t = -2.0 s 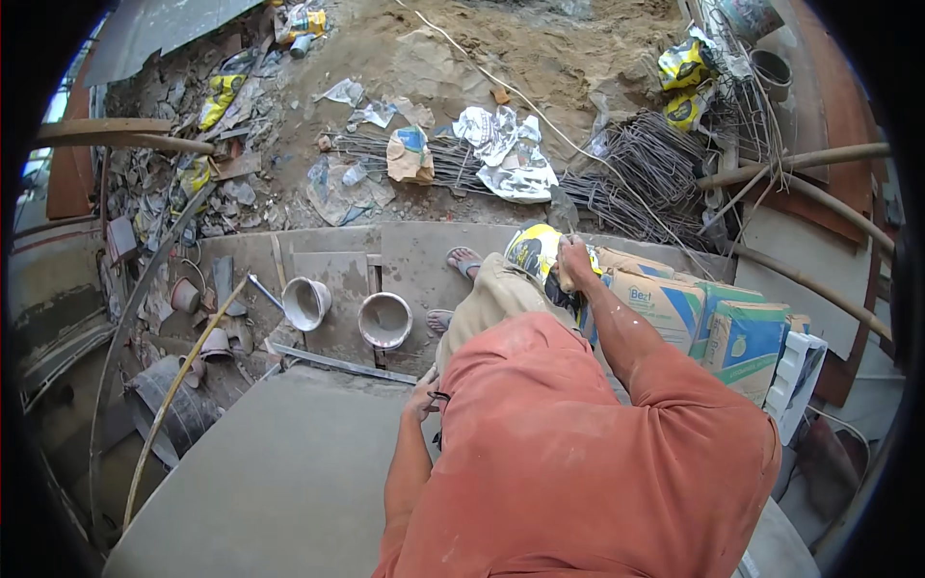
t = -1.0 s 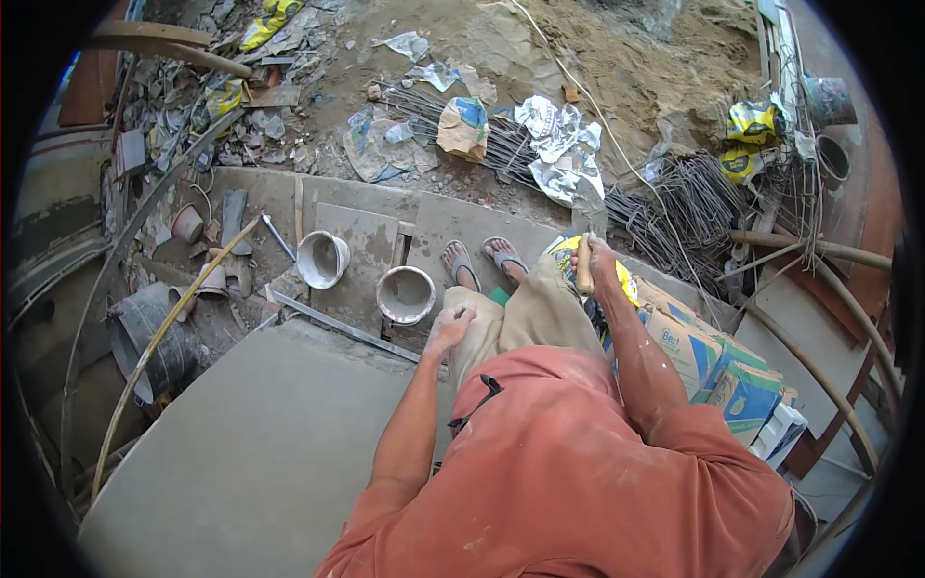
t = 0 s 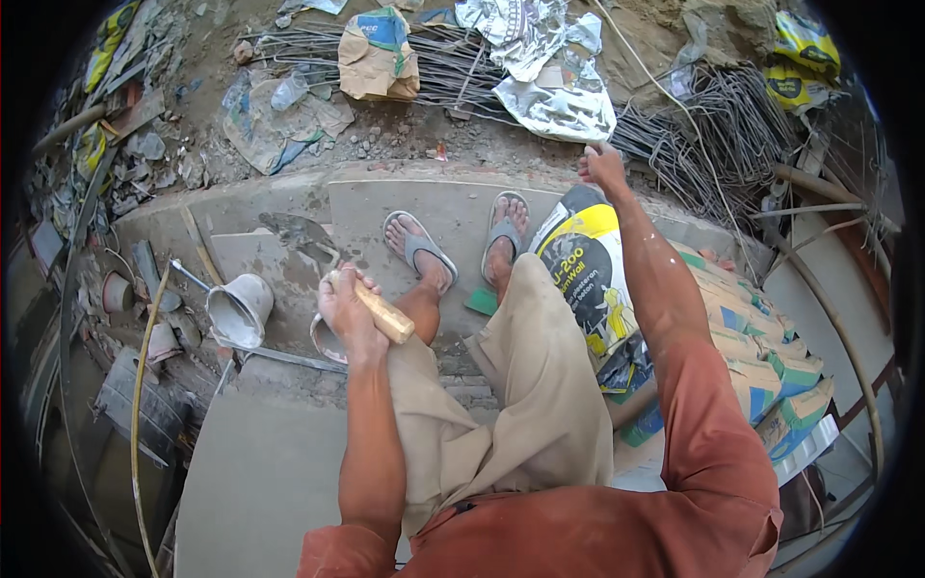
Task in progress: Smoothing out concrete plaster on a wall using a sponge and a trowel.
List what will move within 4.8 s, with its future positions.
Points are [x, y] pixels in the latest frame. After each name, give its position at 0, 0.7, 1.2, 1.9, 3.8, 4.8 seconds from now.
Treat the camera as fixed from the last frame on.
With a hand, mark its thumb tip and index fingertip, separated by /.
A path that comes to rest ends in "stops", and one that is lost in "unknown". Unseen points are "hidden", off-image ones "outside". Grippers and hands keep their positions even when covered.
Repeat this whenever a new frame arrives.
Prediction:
wooden-handled steel trowel: [335, 272] [259, 207] [253, 210] [292, 357] hidden hidden
flat tan rectangular sponge: [552, 77] [573, 88] [552, 94] [581, 325] hidden hidden
left hand: [348, 261]/[348, 264] [231, 220]/[255, 197] [239, 224]/[257, 209] [270, 324]/[277, 318] outside unknown
right hand: [587, 145]/[584, 143] [562, 93]/[571, 82] [563, 98]/[567, 95] [593, 328]/[577, 288] unknown

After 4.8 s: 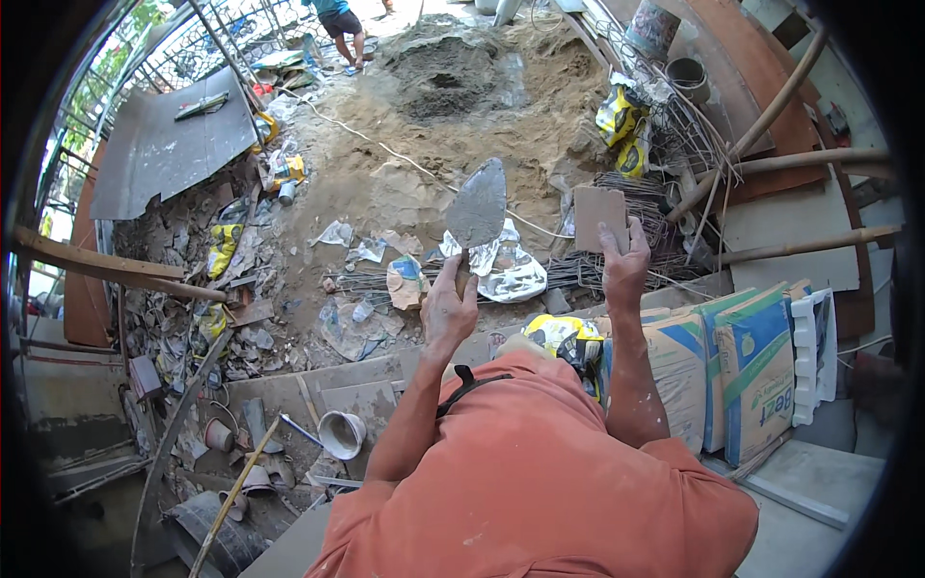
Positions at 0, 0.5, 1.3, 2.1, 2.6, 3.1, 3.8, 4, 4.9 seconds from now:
wooden-handled steel trowel: [471, 228] [509, 257] [513, 227] [458, 232] [475, 254] [426, 263] [321, 416] [338, 466] [479, 556]
flat tan rectangular sponge: [600, 220] [581, 205] [575, 181] [535, 163] [499, 226] [629, 163] [443, 280] [412, 328] [392, 448]
left hand: [477, 274]/[459, 252] [480, 307]/[479, 278] [484, 272]/[480, 242] [442, 289]/[435, 259] [460, 298]/[456, 269] [432, 328]/[411, 302] [358, 447]/[334, 439] [374, 483]/[356, 486] [518, 542]/[509, 545]
right hand: [605, 224]/[609, 220] [581, 208]/[590, 197] [574, 186]/[587, 171] [531, 167]/[540, 160] [527, 213]/[531, 205] [639, 166]/[640, 152] [440, 281]/[435, 273] [407, 327]/[402, 322] [391, 449]/[387, 447]

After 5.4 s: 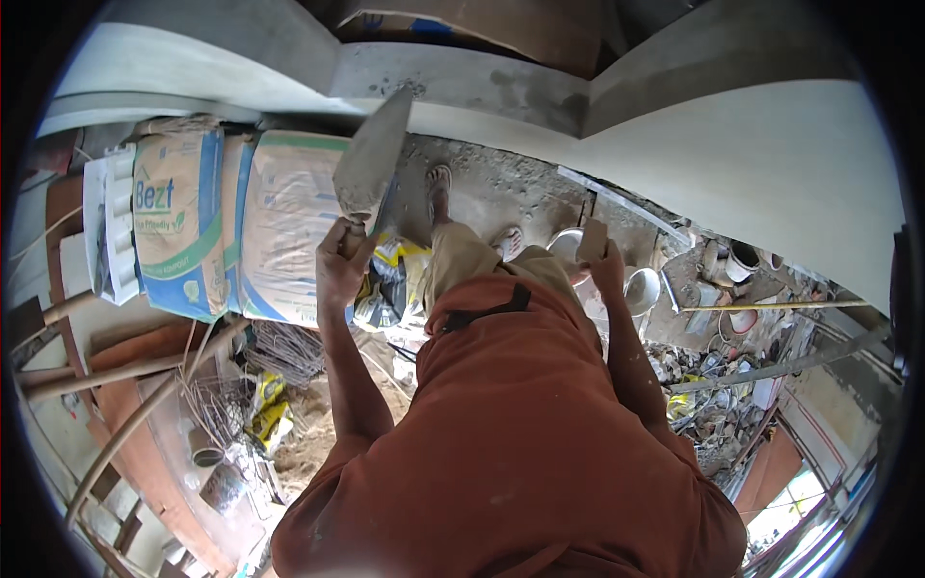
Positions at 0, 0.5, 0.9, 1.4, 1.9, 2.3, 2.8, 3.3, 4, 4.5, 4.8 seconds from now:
wooden-handled steel trowel: [367, 181] [349, 132] [377, 123] [353, 152] [357, 183] [360, 176] [371, 179] [377, 187] [371, 179] stops
flat tan rectangular sponge: [593, 243] [584, 224] [558, 230] [568, 136] [601, 130] [604, 142] [602, 126] [592, 111] [603, 130] stops
left hand: [377, 235]/[371, 219] [349, 192]/[347, 176] [359, 177]/[362, 159] [330, 196]/[335, 184] [329, 219]/[332, 209] [330, 210]/[333, 200] [338, 209]/[341, 200] [343, 216]/[343, 209] [340, 209]/[339, 203] stops
right hand: [593, 250]/[595, 242] [579, 228]/[583, 221] [554, 231]/[562, 218] [570, 142]/[577, 148] [600, 135]/[605, 140] [601, 155]/[603, 157] [597, 132]/[601, 137] [591, 123]/[595, 128] [599, 134]/[607, 141] stops

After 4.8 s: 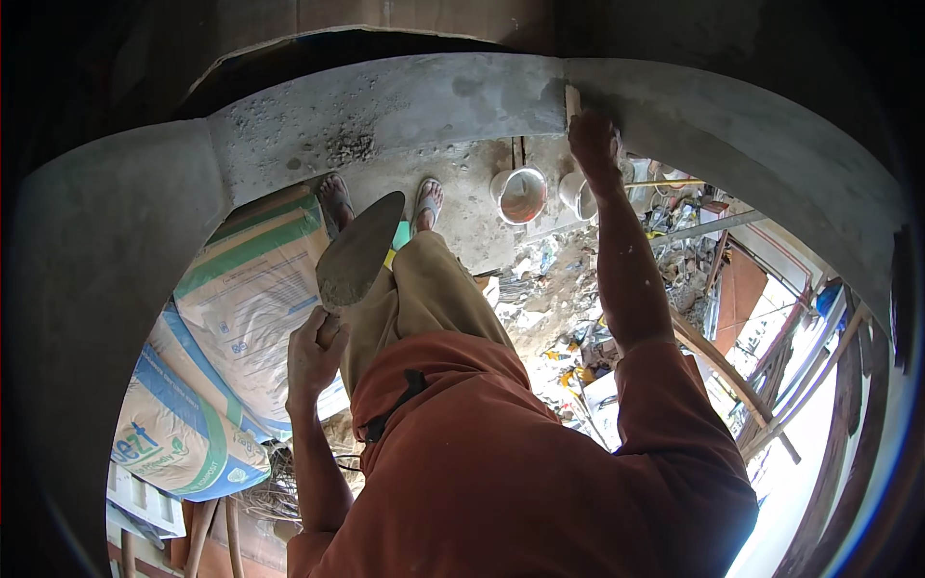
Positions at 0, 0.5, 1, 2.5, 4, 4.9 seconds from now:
wooden-handled steel trowel: [354, 266] [363, 265] [341, 275] [371, 343] [359, 349] [357, 348]
flat tan rectangular sponge: [574, 104] [571, 105] [428, 92] [326, 152] [284, 61] [240, 129]
left hand: [346, 324]/[338, 312] [352, 324]/[342, 314] [341, 334]/[329, 328] [419, 361]/[409, 358] [403, 365]/[393, 361] [403, 366]/[393, 363]
right hand: [573, 116]/[581, 120] [571, 114]/[580, 116] [439, 110]/[444, 109] [347, 146]/[343, 130] [292, 73]/[295, 56] [255, 112]/[254, 104]

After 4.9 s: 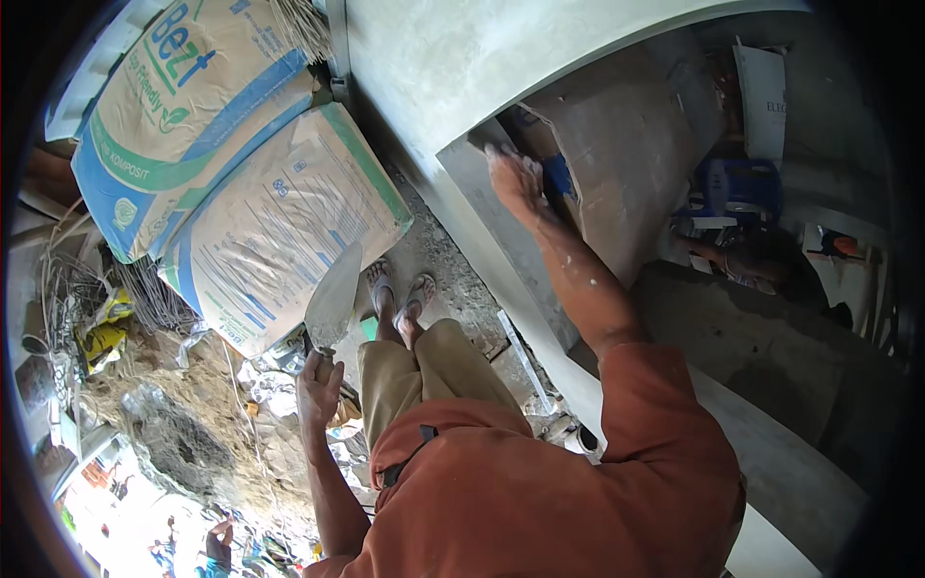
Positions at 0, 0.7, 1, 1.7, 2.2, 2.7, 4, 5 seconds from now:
flat tan rectangular sponge: [481, 143] [482, 146] [484, 149] [524, 166] [490, 203] [502, 136] [510, 206] [471, 165]
right hand: [501, 152]/[500, 149] [492, 163]/[489, 152] [493, 164]/[487, 154] [519, 183]/[520, 184] [497, 206]/[493, 201] [511, 152]/[510, 153] [522, 228]/[520, 222] [490, 183]/[493, 181]

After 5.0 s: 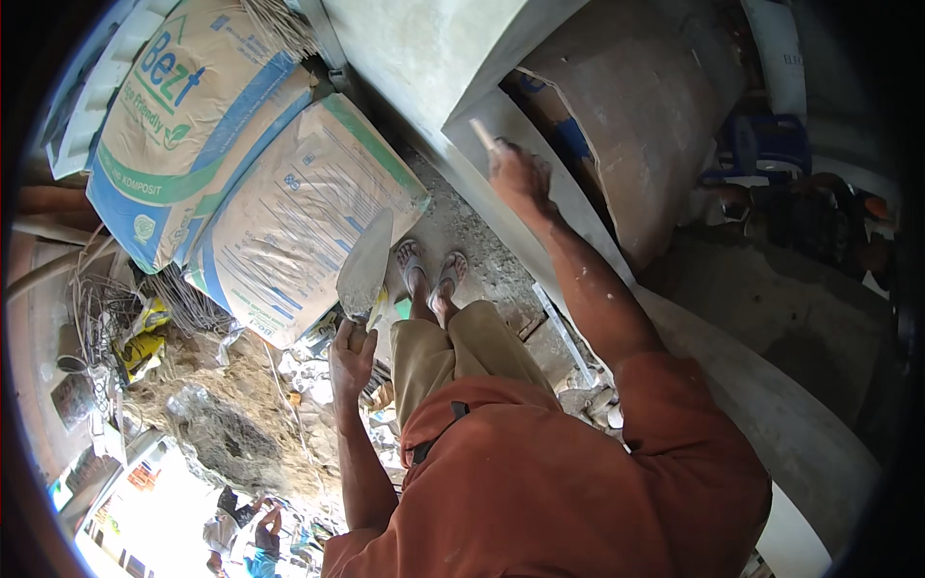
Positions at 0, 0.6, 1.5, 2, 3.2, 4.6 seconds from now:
wooden-handled steel trowel: [363, 280] [359, 276] [309, 298] [310, 357] [405, 463] [527, 477]
flat tan rectangular sponge: [484, 136] [507, 113] [530, 206] [483, 207] [372, 255] [492, 480]
left hand: [374, 328]/[366, 323] [370, 324]/[360, 324] [352, 343]/[346, 338] [314, 354]/[321, 354] [397, 455]/[403, 447] [504, 483]/[510, 472]
right hand: [505, 152]/[508, 150] [508, 131]/[511, 133] [528, 215]/[527, 210] [487, 211]/[490, 206] [371, 253]/[371, 248] [477, 482]/[474, 478]

